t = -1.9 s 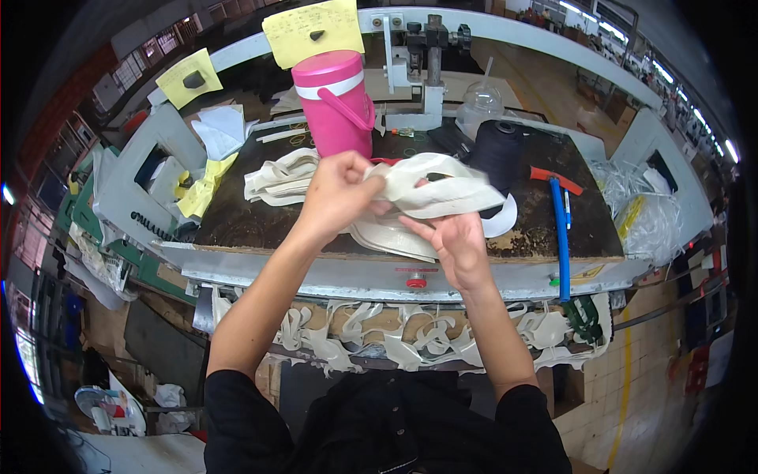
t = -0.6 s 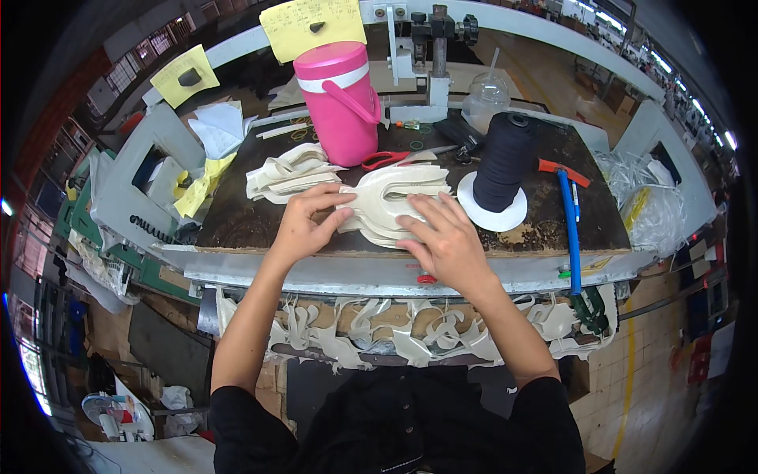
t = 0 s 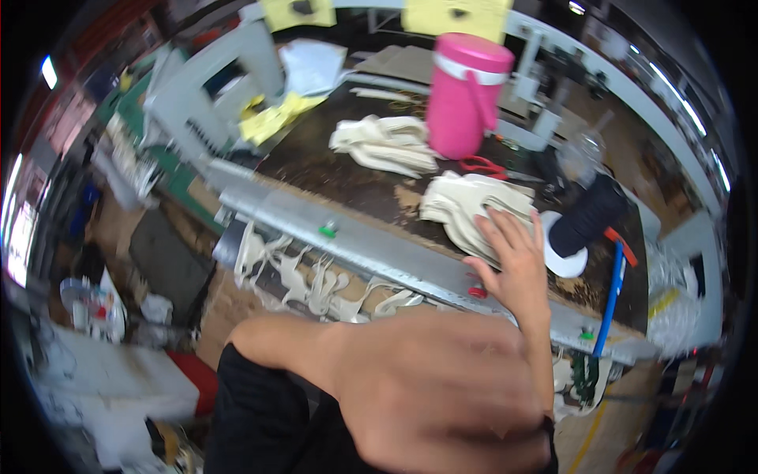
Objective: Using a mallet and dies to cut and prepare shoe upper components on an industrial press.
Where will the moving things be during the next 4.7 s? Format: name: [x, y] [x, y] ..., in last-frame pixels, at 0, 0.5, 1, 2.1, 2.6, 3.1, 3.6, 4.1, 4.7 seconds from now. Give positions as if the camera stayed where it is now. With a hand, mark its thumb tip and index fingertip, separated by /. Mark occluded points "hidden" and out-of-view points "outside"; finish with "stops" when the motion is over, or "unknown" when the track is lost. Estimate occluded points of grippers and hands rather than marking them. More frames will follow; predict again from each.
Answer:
red-handled scissors: [497, 171] [497, 171] [497, 171] hidden [501, 140] [469, 206] [503, 206] stops
green metal cutting die: [583, 379] [583, 379] [583, 379] [583, 379] [583, 379] [583, 379] [583, 379] [583, 379] [574, 431]
sliding press tray with gray cutting board: [373, 299] [373, 299] [373, 299] [373, 299] [373, 299] [373, 299] [374, 337] [401, 347] [409, 372]
left hand: [490, 425]/[496, 412] [186, 393]/[197, 401] [99, 245]/[99, 252] [514, 179]/[511, 168] [521, 131]/[530, 121] [489, 193]/[489, 172] [401, 336]/[393, 324] [362, 366]/[351, 356] [342, 381]/[335, 383]
right hand: [467, 264]/[477, 220] [483, 249]/[496, 205] [507, 245]/[528, 213] [453, 259]/[483, 225] [448, 257]/[476, 228] [453, 264]/[475, 266] [444, 375]/[455, 372] [428, 392]/[446, 393] [551, 423]/[563, 424]

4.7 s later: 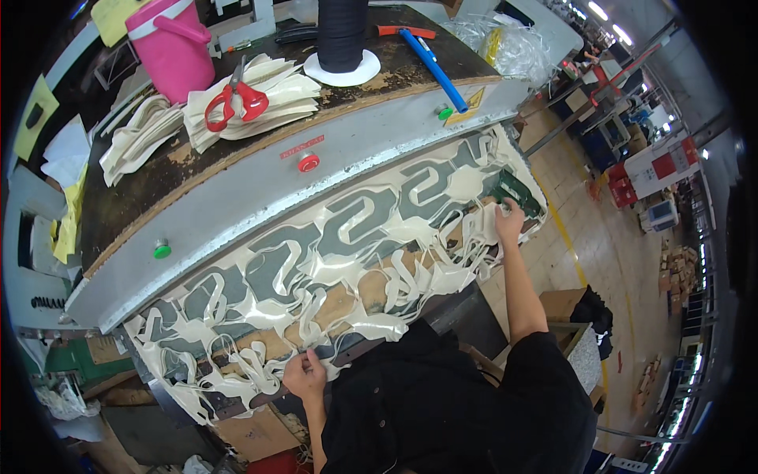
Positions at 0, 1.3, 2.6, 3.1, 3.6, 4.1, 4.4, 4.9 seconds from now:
green metal cutting die: [515, 196] [428, 167] [351, 222] stops
glossy cream sheet with cutouts: [338, 261] [338, 261] [345, 223] [334, 225] [339, 225] [332, 229] [343, 225] [321, 253]
sliding press tray with gray cutting board: [349, 290] [320, 311] [353, 296] stops
left hand: [309, 350]/[308, 358] [303, 346]/[303, 354] [193, 253]/[196, 267] [195, 262]/[199, 271] [196, 262]/[202, 274] [194, 266]/[199, 281] [198, 259]/[203, 274] [204, 274]/[212, 287]
right hand: [490, 208]/[499, 200] [434, 185]/[444, 179] [443, 155]/[466, 157] [438, 151]/[440, 160] [434, 150]/[438, 156] [429, 155]/[441, 157] [440, 156]/[452, 156] [443, 172]/[457, 178]

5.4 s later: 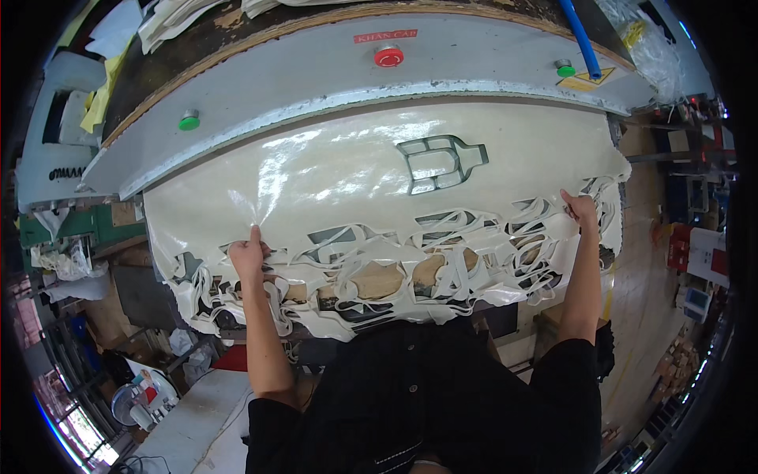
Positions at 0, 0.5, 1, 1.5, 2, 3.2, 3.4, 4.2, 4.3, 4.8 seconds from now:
glossy cream sheet with cutouts: [391, 219] [354, 205] [348, 228] [400, 219] [432, 201] [370, 216] [370, 216] [370, 216] [370, 216] [309, 246]
left hand: [254, 224]/[261, 244] [195, 307]/[183, 319] [141, 359]/[145, 358] [270, 373]/[262, 366] [353, 355]/[347, 352] [301, 358]/[297, 357] [254, 331]/[250, 329] [231, 321]/[227, 309] [179, 301]/[160, 302] [215, 347]/[218, 348]
right hand: [560, 188]/[570, 207] [590, 253]/[611, 257] [597, 281]/[597, 285] [576, 307]/[583, 301] [606, 260]/[600, 260] [529, 292]/[535, 273] [450, 286]/[452, 259] [265, 313]/[255, 288] [262, 332]/[252, 308] [225, 270]/[211, 232]

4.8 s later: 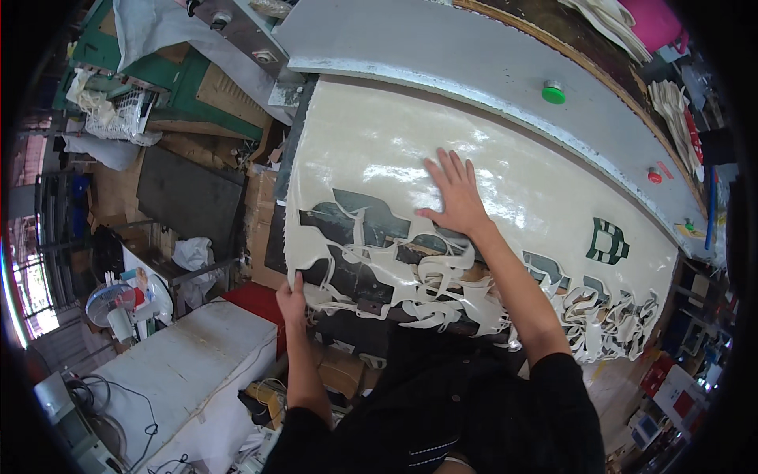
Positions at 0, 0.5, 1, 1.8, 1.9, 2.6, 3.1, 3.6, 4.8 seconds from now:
glossy cream sheet with cutouts: [486, 225] [509, 238] [557, 260] [561, 267] [563, 266] [582, 272] [576, 268] [571, 265] [557, 259]
left hand: [299, 275]/[298, 276] [273, 258]/[260, 258] [486, 251]/[482, 243] [478, 237]/[452, 228] [478, 240]/[456, 228] [568, 304]/[582, 289] [577, 292]/[577, 282] [561, 284]/[561, 282] [549, 291]/[549, 278]
right hand: [420, 205]/[433, 157] [418, 214]/[431, 163] [614, 291]/[631, 298] [624, 296]/[634, 299] [622, 298]/[633, 300] [572, 306]/[579, 294] [561, 311]/[559, 300] [576, 308]/[580, 295] [572, 284]/[566, 286]

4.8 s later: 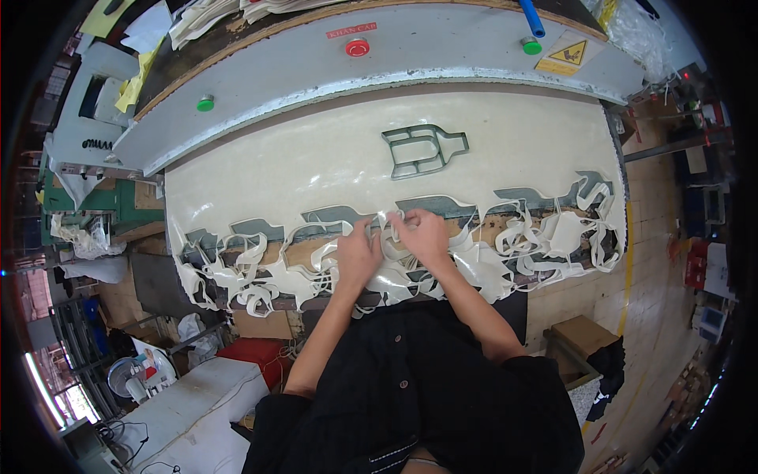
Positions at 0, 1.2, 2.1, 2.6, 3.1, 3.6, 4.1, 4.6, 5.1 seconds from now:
green metal cutting die: [423, 150] [423, 150] [423, 150] [423, 150] [422, 146] [267, 164] [202, 204] [198, 206] [201, 211]
glossy cream sheet with cutouts: [391, 199] [388, 199] [354, 196] stops
left hand: [379, 235]/[370, 222] [372, 224]/[368, 222] [347, 241]/[347, 231] [357, 183]/[334, 155] [438, 172]/[433, 129] [280, 181]/[270, 144] [187, 226]/[181, 215] [193, 223]/[181, 204] [192, 235]/[179, 222]
right hand: [396, 214]/[404, 219] [410, 231]/[414, 229] [483, 171]/[501, 157] [552, 179]/[575, 169] [545, 166]/[561, 149] [496, 153]/[513, 130] [221, 234]/[224, 205] [214, 220]/[210, 205] [217, 226]/[214, 212]

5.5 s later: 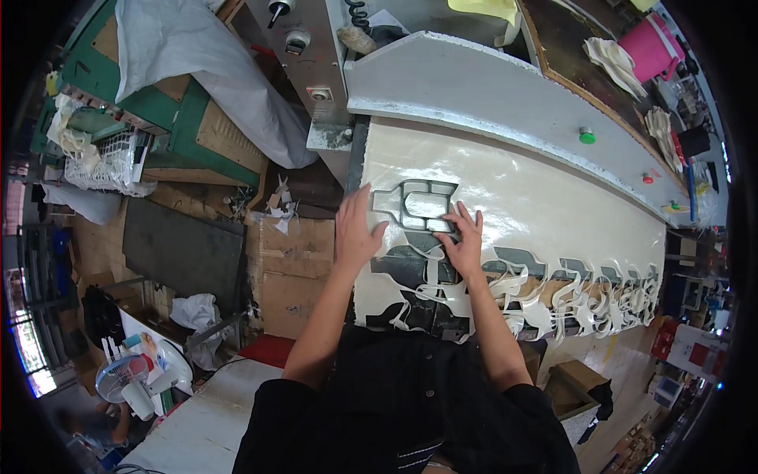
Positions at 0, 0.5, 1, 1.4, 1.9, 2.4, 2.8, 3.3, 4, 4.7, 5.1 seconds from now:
green metal cutting die: [418, 205] [415, 194] [418, 201] [417, 203] [410, 205] [414, 207] [416, 208] [408, 206] [410, 182] hidden hidden
sliding press tray with gray cutting board: [512, 282] [512, 282] [512, 282] [512, 282] [512, 282] [512, 282] [512, 282] [512, 282] [512, 282] [544, 223] [541, 231]
left hand: [384, 218]/[367, 186] [374, 206]/[357, 173] [390, 232]/[368, 201] [394, 231]/[366, 198] [387, 231]/[362, 205] [389, 231]/[362, 203] [390, 230]/[364, 204] [385, 231]/[360, 205] [427, 264]/[418, 251] [468, 278]/[474, 261] [468, 282]/[475, 265]
right hand: [436, 233]/[444, 217] [458, 195]/[473, 174] [430, 233]/[436, 212] [440, 232]/[438, 214] [435, 234]/[433, 214] [438, 236]/[440, 218] [441, 236]/[443, 218] [435, 236]/[435, 218] [457, 214]/[471, 190] [497, 256]/[502, 250] [479, 283]/[490, 268]

